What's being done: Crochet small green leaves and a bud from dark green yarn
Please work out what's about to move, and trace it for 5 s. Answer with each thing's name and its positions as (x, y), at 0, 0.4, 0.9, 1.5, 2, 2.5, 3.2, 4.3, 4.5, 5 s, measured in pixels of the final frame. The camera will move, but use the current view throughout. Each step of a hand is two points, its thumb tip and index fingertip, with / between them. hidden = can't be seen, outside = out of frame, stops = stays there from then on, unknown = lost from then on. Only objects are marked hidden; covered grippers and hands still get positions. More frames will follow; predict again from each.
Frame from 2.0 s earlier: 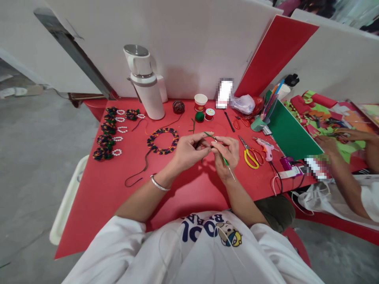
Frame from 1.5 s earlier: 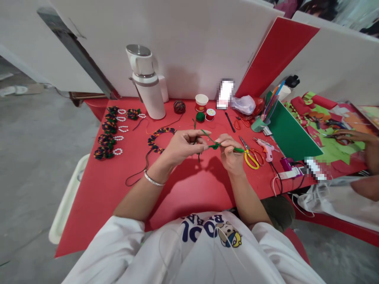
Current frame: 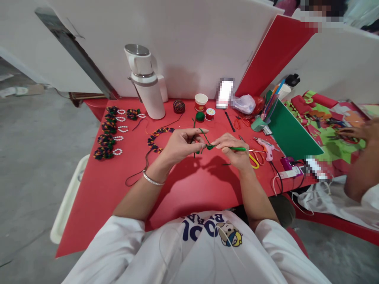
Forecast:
green-handled crochet hook: (236, 148) (219, 168) (241, 152) (233, 155) (232, 155) (229, 161) (231, 157) (239, 157) (242, 154) (222, 163)
left hand: (207, 146)/(209, 133) (210, 147)/(212, 133) (205, 149)/(211, 138) (213, 145)/(212, 135) (214, 151)/(214, 131) (215, 148)/(210, 127) (218, 148)/(205, 115) (211, 151)/(209, 123) (209, 153)/(210, 125) (215, 145)/(201, 114)
right hand: (221, 149)/(215, 149) (207, 154)/(205, 152) (227, 152)/(220, 153) (218, 151)/(213, 148) (218, 151)/(213, 148) (213, 151)/(210, 147) (216, 152)/(210, 148) (223, 158)/(216, 154) (228, 155)/(220, 155) (208, 151)/(207, 145)

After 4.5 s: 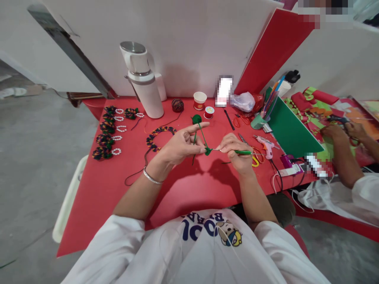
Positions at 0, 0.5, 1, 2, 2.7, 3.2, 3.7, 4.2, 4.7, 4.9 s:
green-handled crochet hook: (241, 152) (220, 161) (235, 154) (223, 155) (235, 145) (233, 147) (219, 166) (229, 161) (234, 147) (230, 153)
small green crochet piece: (207, 151) (209, 142) (204, 143) (207, 143) (208, 148) (206, 147) (205, 143) (204, 143) (206, 146) (207, 145)
left hand: (207, 151)/(209, 124) (214, 143)/(199, 112) (206, 145)/(208, 122) (211, 145)/(207, 120) (204, 149)/(207, 129) (203, 146)/(204, 127) (207, 141)/(204, 123) (204, 143)/(207, 128) (206, 147)/(209, 129) (207, 147)/(210, 126)
right hand: (226, 154)/(218, 153) (207, 150)/(205, 144) (219, 152)/(214, 147) (210, 146)/(206, 142) (224, 147)/(216, 147) (218, 149)/(212, 149) (202, 153)/(202, 150) (211, 158)/(205, 152) (226, 146)/(216, 148) (214, 151)/(209, 147)

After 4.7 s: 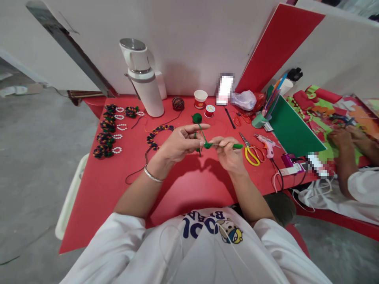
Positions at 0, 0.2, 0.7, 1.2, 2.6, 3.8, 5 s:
green-handled crochet hook: (235, 146) (231, 152) (231, 153) (223, 162) (242, 152) (240, 152) (227, 155)
left hand: (207, 146)/(210, 128) (208, 146)/(211, 125) (211, 145)/(209, 123) (216, 142)/(210, 120) (208, 146)/(210, 127) (209, 145)/(212, 126) (214, 145)/(212, 123)
right hand: (227, 145)/(217, 146) (215, 149)/(210, 146) (214, 149)/(210, 147) (210, 151)/(207, 145) (225, 153)/(217, 150) (223, 153)/(215, 148) (212, 146)/(208, 141)

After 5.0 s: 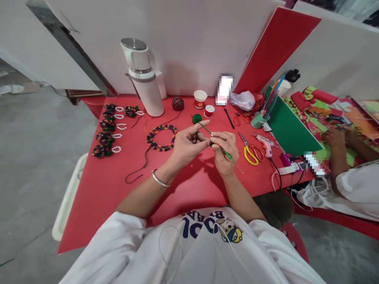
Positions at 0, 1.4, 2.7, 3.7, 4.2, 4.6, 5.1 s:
green-handled crochet hook: (226, 154) (238, 146) (240, 149) (225, 159) (230, 156) (238, 154) (245, 152)
small green crochet piece: (211, 142) (208, 144) (209, 145) (210, 141) (211, 145) (210, 145) (206, 150)
left hand: (214, 144)/(211, 122) (207, 141)/(207, 129) (209, 146)/(212, 130) (217, 143)/(211, 121) (212, 142)/(211, 120) (212, 144)/(214, 123) (209, 152)/(216, 136)
right hand: (212, 145)/(208, 140) (222, 146)/(216, 147) (226, 151)/(217, 150) (210, 150)/(208, 143) (215, 153)/(212, 145) (221, 154)/(216, 148) (226, 159)/(218, 154)

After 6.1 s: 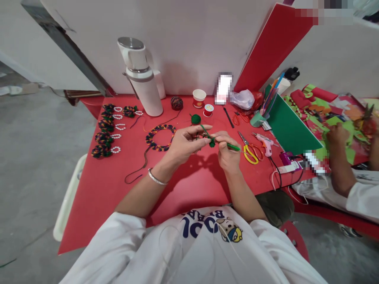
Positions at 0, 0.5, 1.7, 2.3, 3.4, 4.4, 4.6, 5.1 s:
green-handled crochet hook: (232, 147) (223, 156) (237, 145) (226, 157) (231, 150) (228, 159) (232, 157) (227, 160)
left hand: (212, 142)/(211, 127) (213, 140)/(209, 126) (208, 135)/(206, 125) (209, 136)/(205, 124) (210, 143)/(209, 129) stops
right hand: (219, 143)/(213, 140) (210, 146)/(207, 140) (224, 143)/(216, 143) (211, 149)/(207, 145) (216, 149)/(210, 147) (211, 154)/(206, 146) (216, 155)/(211, 147) (207, 153)/(204, 147)

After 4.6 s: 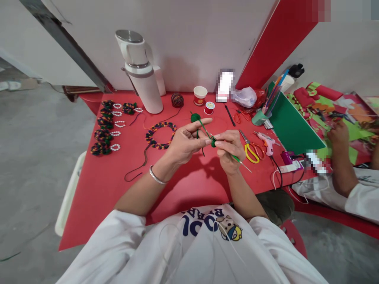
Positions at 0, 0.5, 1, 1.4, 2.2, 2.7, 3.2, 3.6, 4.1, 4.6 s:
green-handled crochet hook: (235, 157) (229, 159) (244, 152) (248, 143) (231, 155) (228, 157) (228, 156) (239, 144) stops
small green crochet piece: (213, 142) (211, 140) (209, 146) (207, 153) (211, 140) (213, 141) (212, 141) (213, 143) (211, 143) (210, 142)
left hand: (214, 143)/(213, 121) (212, 141)/(212, 121) (211, 148)/(215, 130) (209, 154)/(214, 140) (215, 143)/(213, 127) (217, 144)/(214, 128) (217, 145)/(214, 125) (212, 142)/(212, 130) (212, 140)/(209, 128) (210, 138)/(208, 126)
right hand: (218, 154)/(213, 145) (209, 152)/(206, 146) (224, 157)/(217, 150) (230, 154)/(222, 152) (214, 148)/(209, 143) (214, 147)/(211, 141) (214, 147)/(210, 141) (227, 142)/(219, 141) stops

